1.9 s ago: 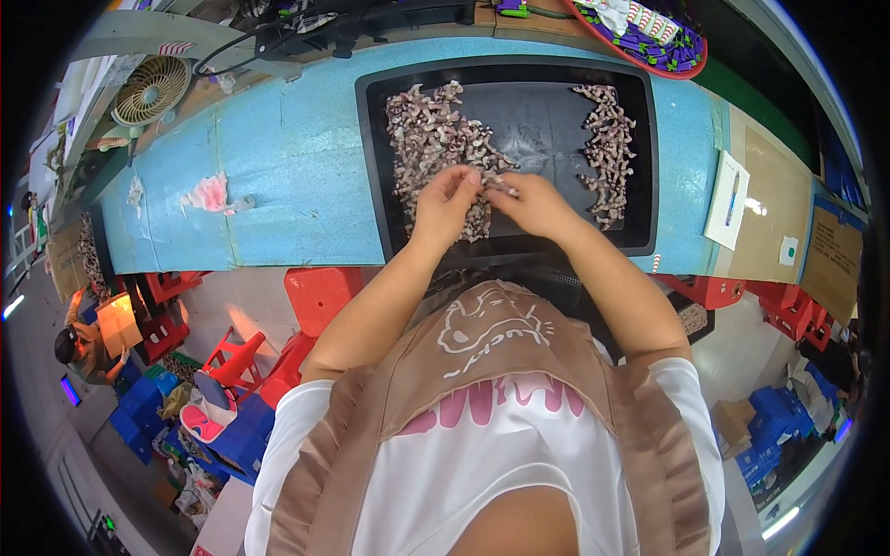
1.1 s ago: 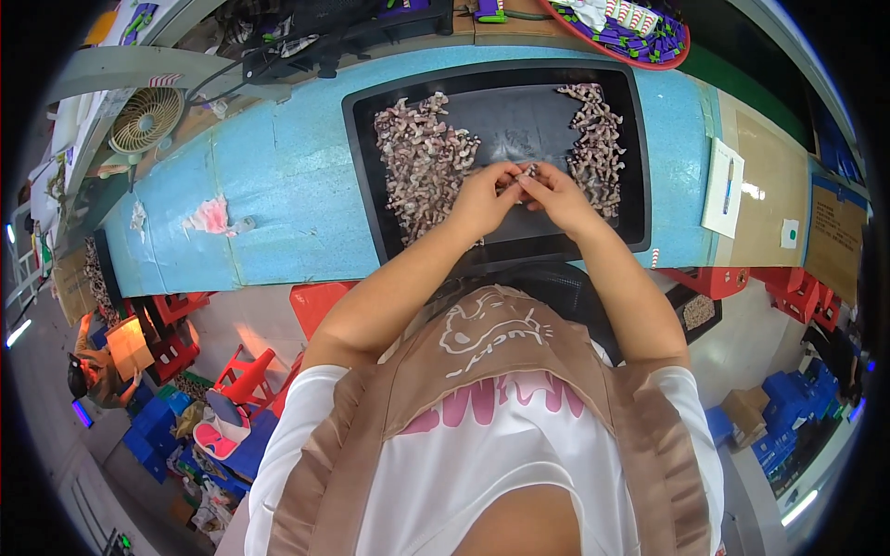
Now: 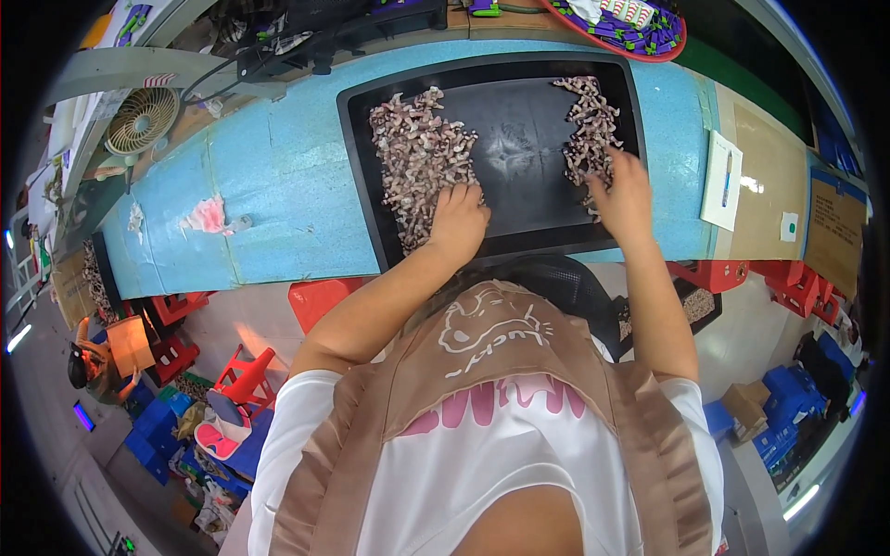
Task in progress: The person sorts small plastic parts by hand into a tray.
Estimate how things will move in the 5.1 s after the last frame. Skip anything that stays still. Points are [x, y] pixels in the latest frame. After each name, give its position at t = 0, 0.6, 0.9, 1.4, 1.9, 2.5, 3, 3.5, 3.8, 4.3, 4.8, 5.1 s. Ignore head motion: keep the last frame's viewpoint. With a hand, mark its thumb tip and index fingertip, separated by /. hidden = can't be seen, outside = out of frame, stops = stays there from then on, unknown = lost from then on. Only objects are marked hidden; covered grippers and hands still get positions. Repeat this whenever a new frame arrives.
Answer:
small pinkish plastic part: hidden hidden hidden hidden hidden hidden hidden [498, 213] [523, 203] hidden hidden hidden
small pinkish plastic part: hidden hidden hidden hidden hidden hidden hidden hidden hidden [485, 150] [482, 143] [532, 186]
left hand: [482, 224]/[486, 206] [460, 215]/[465, 202] [477, 207]/[476, 188] [474, 184]/[474, 173] [483, 200]/[480, 182] [483, 214]/[480, 202] [502, 197]/[500, 185] [490, 206]/[487, 188] [505, 196]/[500, 181] [485, 198]/[484, 188] [487, 173]/[488, 150] [533, 202]/[531, 176]
right hand: [593, 177]/[605, 154] [493, 208]/[488, 186] [508, 202]/[509, 191] [519, 200]/[521, 170] [577, 163]/[586, 138] [576, 158]/[593, 132] [499, 208]/[498, 194] [570, 144]/[579, 139] [526, 205]/[525, 202] [522, 191]/[524, 176] [586, 144]/[580, 140] [541, 169]/[537, 167]

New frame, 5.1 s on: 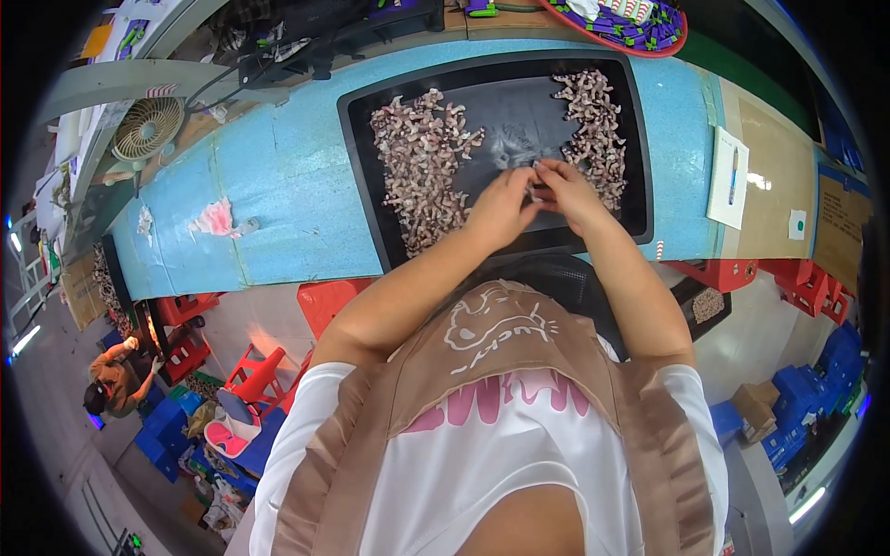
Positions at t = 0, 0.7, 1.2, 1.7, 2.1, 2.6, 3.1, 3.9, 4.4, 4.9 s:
small pinkish plastic part: [533, 186] [538, 166] hidden hidden hidden hidden hidden hidden hidden hidden
small pinkish plastic part: hidden hidden hidden hidden [503, 155] [528, 193] [540, 195] [544, 183] hidden hidden
left hand: [534, 202]/[531, 176] [534, 179]/[530, 170] [508, 193]/[509, 174] [471, 145]/[474, 123] [495, 160]/[500, 151] [515, 177]/[520, 173] [525, 189]/[529, 182] [528, 181]/[523, 170] [428, 163]/[427, 145] [406, 153]/[404, 144]
right hand: [542, 169]/[538, 167] [532, 181]/[533, 160] [575, 160]/[570, 157] [599, 152]/[623, 137] [552, 183]/[558, 149] [534, 195]/[540, 185] [538, 202]/[539, 183] [545, 192]/[546, 174] [564, 190]/[569, 169] [519, 192]/[521, 171]

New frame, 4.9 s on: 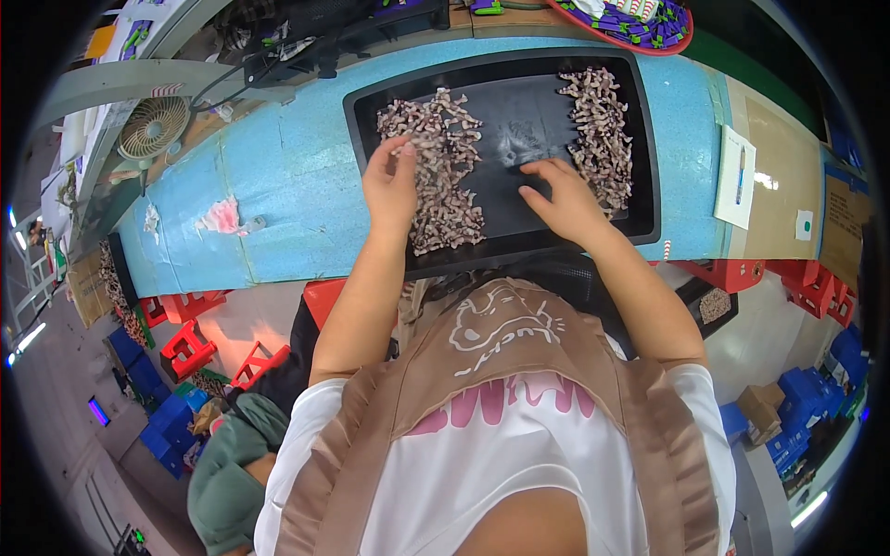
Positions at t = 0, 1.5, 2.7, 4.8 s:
left hand: [413, 151]/[411, 143] [519, 181]/[527, 173] [477, 163]/[477, 145] [483, 129]/[482, 110]
right hand: [526, 191]/[528, 169] [537, 210]/[541, 197] [583, 186]/[586, 159] [599, 177]/[602, 155]

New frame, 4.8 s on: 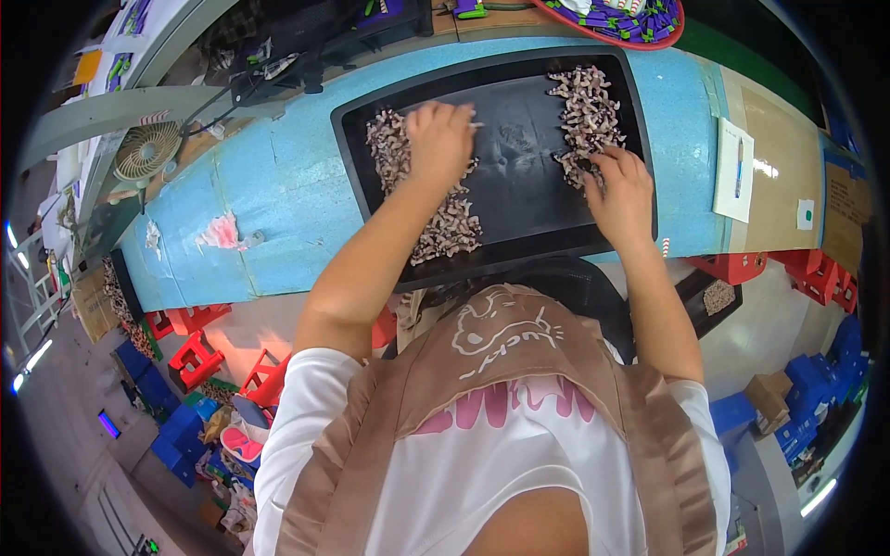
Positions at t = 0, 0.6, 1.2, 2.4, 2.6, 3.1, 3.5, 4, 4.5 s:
small pinkish plastic part: hidden hidden hidden hidden hidden hidden [483, 203] [516, 206] [528, 194]
left hand: [472, 135]/[471, 115] [471, 175]/[464, 156] [548, 233]/[543, 197] [475, 214]/[471, 193] [469, 212]/[470, 207] [481, 193]/[476, 175] [478, 191]/[476, 181] [508, 180]/[507, 177] [519, 203]/[515, 188]
right hand: [592, 179]/[595, 156] [608, 177]/[613, 152] [545, 211]/[540, 194] [594, 150]/[603, 131] [552, 184]/[554, 169] [545, 163]/[551, 151] [530, 188]/[530, 170] [524, 208]/[528, 208] [548, 192]/[551, 169]

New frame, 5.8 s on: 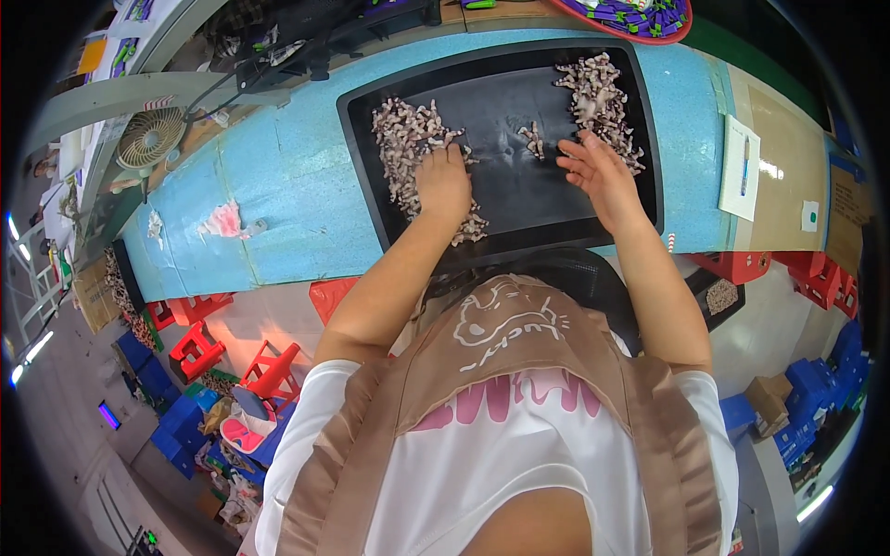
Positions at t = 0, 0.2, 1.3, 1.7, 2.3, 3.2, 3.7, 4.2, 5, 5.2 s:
left hand: [465, 171]/[458, 150] [481, 176]/[481, 163] [519, 192]/[516, 167] [466, 159]/[455, 139] [495, 214]/[494, 177] [497, 191]/[497, 174] [487, 221]/[484, 211] [468, 180]/[457, 154] [475, 229]/[479, 210] [478, 223]/[478, 209]
right hand: [583, 144]/[572, 139] [546, 177]/[543, 170] [529, 183]/[532, 171] [602, 133]/[611, 127] [586, 151]/[599, 133] [512, 173]/[510, 172] [536, 185]/[539, 166] [572, 145]/[565, 148] [574, 145]/[563, 143] [533, 181]/[529, 176]

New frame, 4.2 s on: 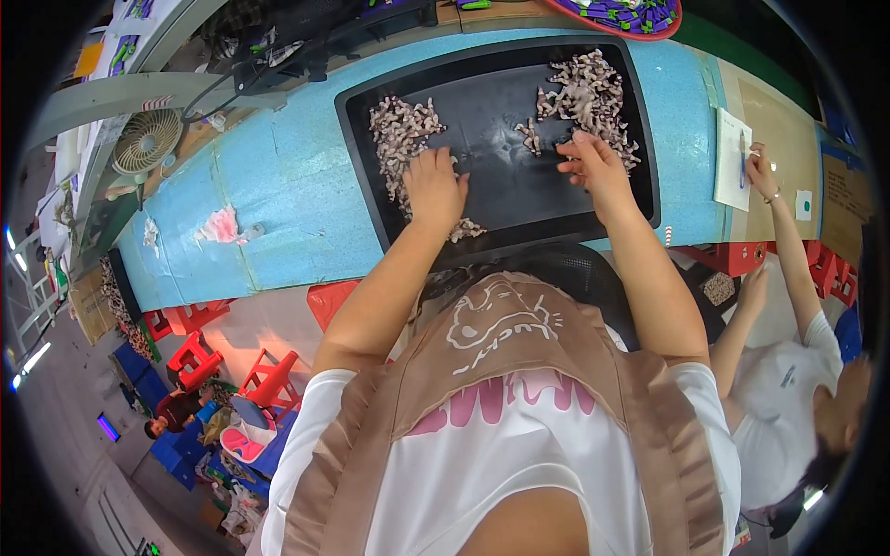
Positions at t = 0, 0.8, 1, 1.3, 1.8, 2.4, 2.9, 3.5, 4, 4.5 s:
small pinkish plastic part: hidden [476, 230] [482, 219] [506, 200] [512, 206] hidden hidden hidden hidden hidden
small pinkish plastic part: hidden hidden hidden hidden hidden hidden hidden [470, 216] [506, 191] hidden
left hand: [466, 179]/[455, 153] [475, 228]/[478, 209] [477, 221]/[476, 208] [502, 200]/[502, 194] [491, 199]/[490, 204] [474, 194]/[468, 181] [472, 204]/[467, 192] [464, 224]/[460, 203] [495, 187]/[486, 182] [439, 198]/[441, 181]
right hand: [568, 140]/[562, 144] [571, 140]/[559, 140] [531, 178]/[526, 174] [502, 212]/[498, 190] [516, 211]/[517, 202] [551, 166]/[547, 156] [518, 190]/[517, 182] [558, 157]/[549, 155] [509, 202]/[507, 200] [531, 175]/[525, 172]

